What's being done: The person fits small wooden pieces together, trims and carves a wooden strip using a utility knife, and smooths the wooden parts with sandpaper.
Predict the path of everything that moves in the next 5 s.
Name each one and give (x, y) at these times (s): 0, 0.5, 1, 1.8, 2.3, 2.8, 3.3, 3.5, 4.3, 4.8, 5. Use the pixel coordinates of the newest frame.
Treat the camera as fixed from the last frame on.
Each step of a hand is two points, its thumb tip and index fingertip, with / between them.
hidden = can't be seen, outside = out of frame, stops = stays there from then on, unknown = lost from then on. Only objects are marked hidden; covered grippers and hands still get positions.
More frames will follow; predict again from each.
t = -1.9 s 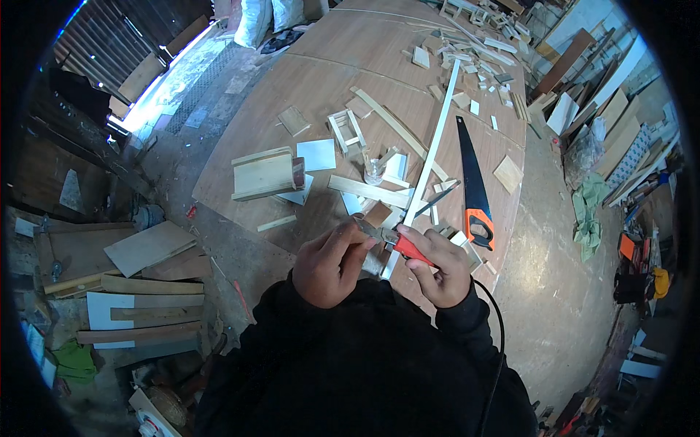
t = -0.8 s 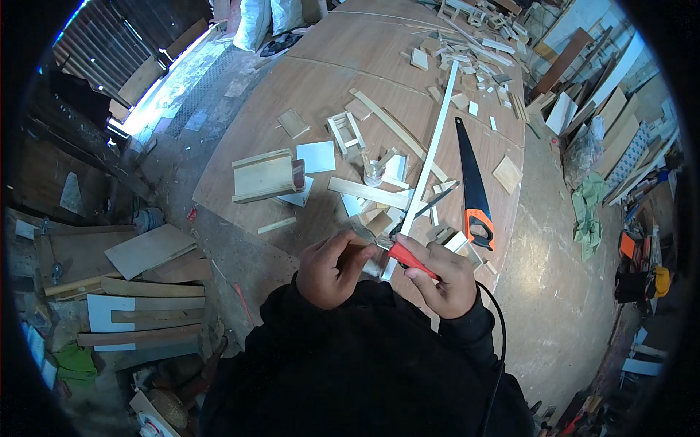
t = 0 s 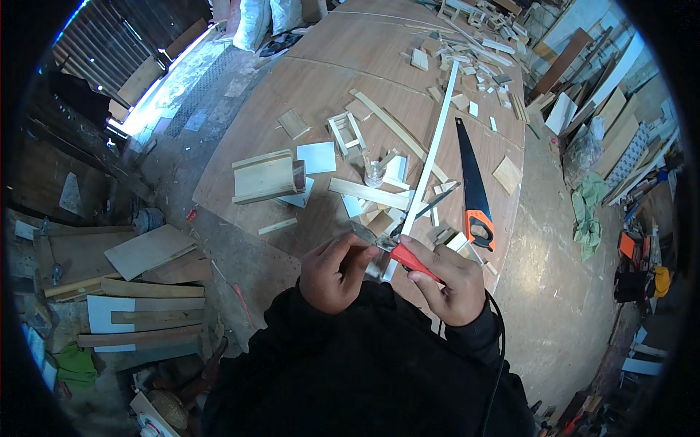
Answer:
red utility knife: (401, 255) (409, 255) (412, 269) (405, 263) (402, 270) (402, 278) (388, 270) (406, 240) (408, 272) stops
short thin wooden strip: (375, 227) (330, 211) (316, 216) (353, 231) (350, 240) (354, 247) (355, 249) (355, 249) (356, 252) (361, 253) (360, 257)
left hand: (374, 250)/(365, 250) (342, 235)/(334, 230) (320, 232)/(315, 213) (354, 257)/(344, 235) (352, 265)/(342, 239) (351, 272)/(343, 250) (370, 297)/(367, 280) (384, 305)/(382, 290) (362, 274)/(363, 251) stops
right hand: (410, 276)/(409, 240) (419, 277)/(418, 240) (417, 286)/(414, 248) (413, 281)/(408, 245) (411, 287)/(406, 252) (407, 294)/(405, 260) (394, 287)/(388, 252) (402, 261)/(403, 223) (415, 290)/(407, 250) stops

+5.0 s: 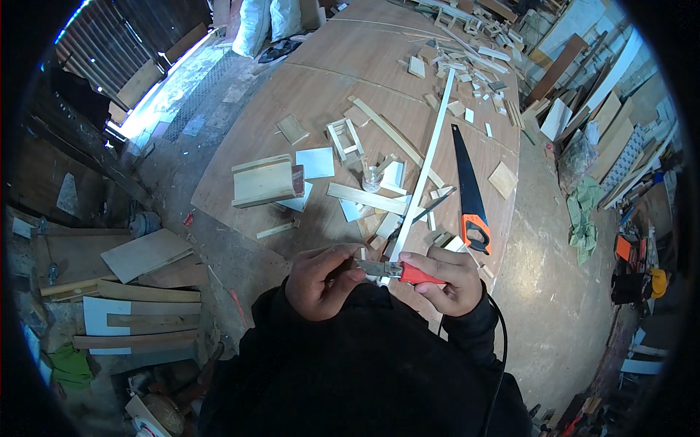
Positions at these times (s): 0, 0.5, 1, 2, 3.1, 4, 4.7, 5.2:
red utility knife: (407, 272) (383, 260) (414, 257) (379, 261) (359, 252) (324, 231) (269, 216) (279, 203)
short thin wooden strip: (361, 255) (336, 245) (347, 251) (337, 255) (325, 259) (287, 234) (238, 193) (237, 183)
left hand: (364, 272)/(363, 250) (351, 265)/(348, 253) (353, 263)/(349, 251) (336, 251)/(353, 247) (304, 238)/(333, 265) (278, 213)/(295, 241) (224, 184)/(257, 195) (227, 163)/(249, 197)
right hand: (414, 288)/(406, 253) (392, 275)/(386, 239) (420, 270)/(413, 231) (385, 281)/(385, 241) (364, 272)/(367, 233) (340, 254)/(337, 218) (266, 237)/(277, 201) (278, 226)/(291, 184)

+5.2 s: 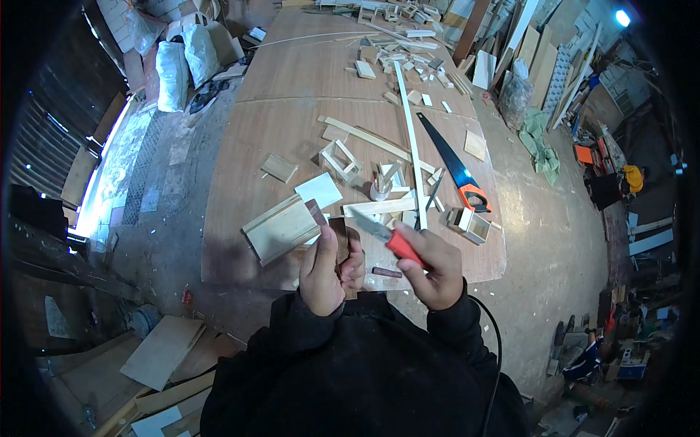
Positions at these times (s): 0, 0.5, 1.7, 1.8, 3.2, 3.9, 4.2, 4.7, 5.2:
red utility knife: (395, 241) (378, 251) (459, 195) (436, 210) (421, 228) (429, 265) (473, 224) (402, 240) (375, 254)
short thin wooden strip: (339, 240) (337, 258) (313, 202) (331, 205) (355, 224) (380, 255) (404, 256) (356, 282) (341, 316)
left hand: (320, 224)/(355, 249) (330, 228)/(351, 258) (301, 188)/(329, 215) (318, 195)/(343, 222) (349, 224)/(361, 239) (397, 262)/(392, 250) (396, 248)/(415, 267) (342, 259)/(355, 258) (322, 309)/(323, 304)
right hand: (400, 262)/(405, 221) (386, 272)/(385, 234) (458, 209)/(459, 187) (429, 227)/(429, 195) (416, 250)/(410, 222) (436, 277)/(429, 245) (476, 237)/(465, 218) (405, 247)/(401, 238) (388, 261)/(379, 246)

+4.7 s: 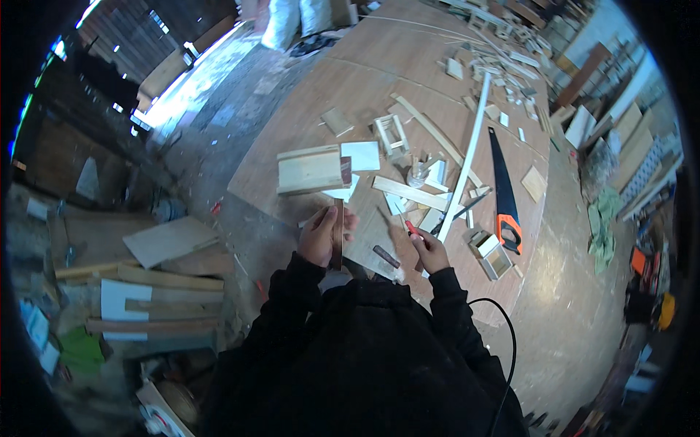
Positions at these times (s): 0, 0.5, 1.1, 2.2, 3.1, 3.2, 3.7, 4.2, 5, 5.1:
red utility knife: (411, 228) (386, 235) (380, 239) (393, 240) stops
short thin wooden strip: (337, 234) (317, 267) (324, 255) (323, 233) (333, 225) (342, 229) (360, 202) (393, 206) (459, 238) (465, 242)
short thin wooden strip: hidden (318, 220) (318, 220) (321, 217) (332, 218) (339, 223) (354, 194) (394, 203) (468, 239) (474, 244)
left hand: (333, 205)/(349, 212) (304, 250)/(308, 248) (304, 248)/(304, 247) (306, 238)/(302, 232) (327, 233)/(325, 226) (333, 237)/(333, 231) (324, 195)/(341, 200) (344, 196)/(357, 197) (414, 233)/(425, 237) (423, 239)/(433, 239)
right hand: (411, 237)/(413, 228) (395, 248)/(394, 230) (392, 248)/(389, 233) (353, 229)/(346, 218) (346, 227)/(356, 218) (347, 226)/(352, 229) (395, 199)/(394, 195) (420, 207)/(439, 192) (484, 243)/(492, 229) (490, 246)/(498, 233)

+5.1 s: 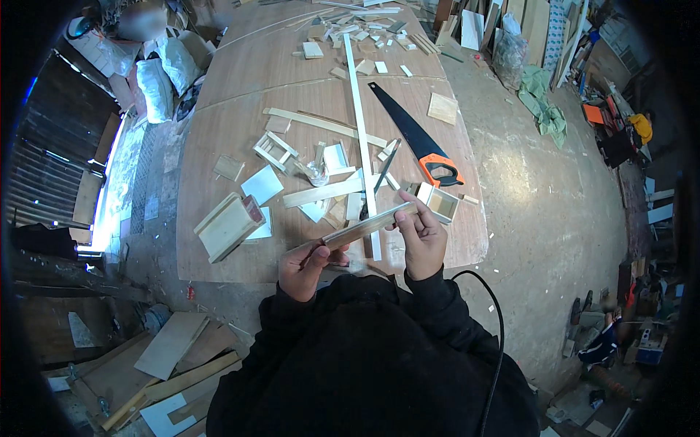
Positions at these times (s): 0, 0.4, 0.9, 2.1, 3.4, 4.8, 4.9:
short thin wooden strip: (367, 226) (379, 229) (358, 244) (344, 274) (374, 262) (480, 223) (476, 223)
short thin wooden strip: (369, 228) (386, 231) (365, 246) (347, 275) (354, 271) (480, 216) (476, 216)
left hand: (320, 250)/(337, 240) (347, 253)/(348, 234) (334, 265)/(331, 243) (315, 277)/(318, 264) (241, 329)/(246, 324) (406, 240)/(409, 236) (405, 240)/(407, 235)
right hand: (397, 214)/(402, 193) (404, 221)/(406, 202) (384, 238)/(383, 223) (371, 282)/(371, 269) (383, 284)/(384, 282) (475, 235)/(480, 235) (476, 236)/(479, 236)

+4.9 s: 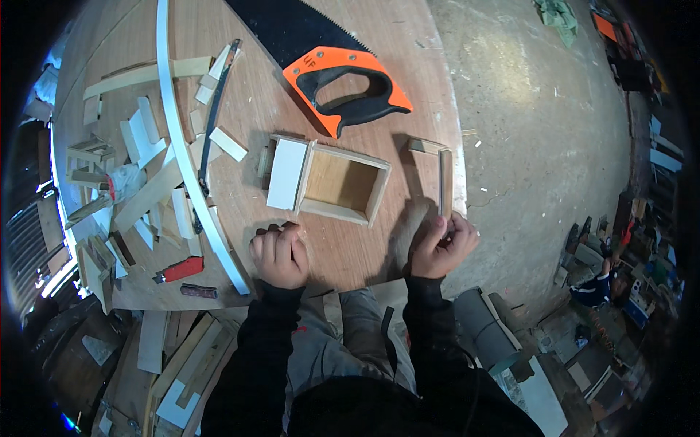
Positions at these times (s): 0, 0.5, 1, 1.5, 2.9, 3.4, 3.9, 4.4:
short thin wooden strip: (445, 186) (440, 190) (444, 193) (441, 192) (436, 213) (242, 312) (282, 300) (307, 310)
short thin wooden strip: (442, 186) (436, 190) (440, 193) (437, 192) (433, 212) (238, 310) (239, 295) (224, 272)
left hand: (293, 237)/(296, 227) (290, 240)/(290, 233) (288, 242)/(290, 234) (286, 241)/(288, 234) (290, 248)/(290, 240) (244, 320)/(254, 299) (229, 302)/(244, 282) (221, 276)/(228, 261)
right hand: (441, 217)/(449, 214) (439, 222)/(443, 217) (441, 223)/(444, 220) (436, 223)/(443, 218) (438, 250)/(428, 244) (276, 343)/(284, 327) (304, 349)/(294, 325) (308, 347)/(308, 332)

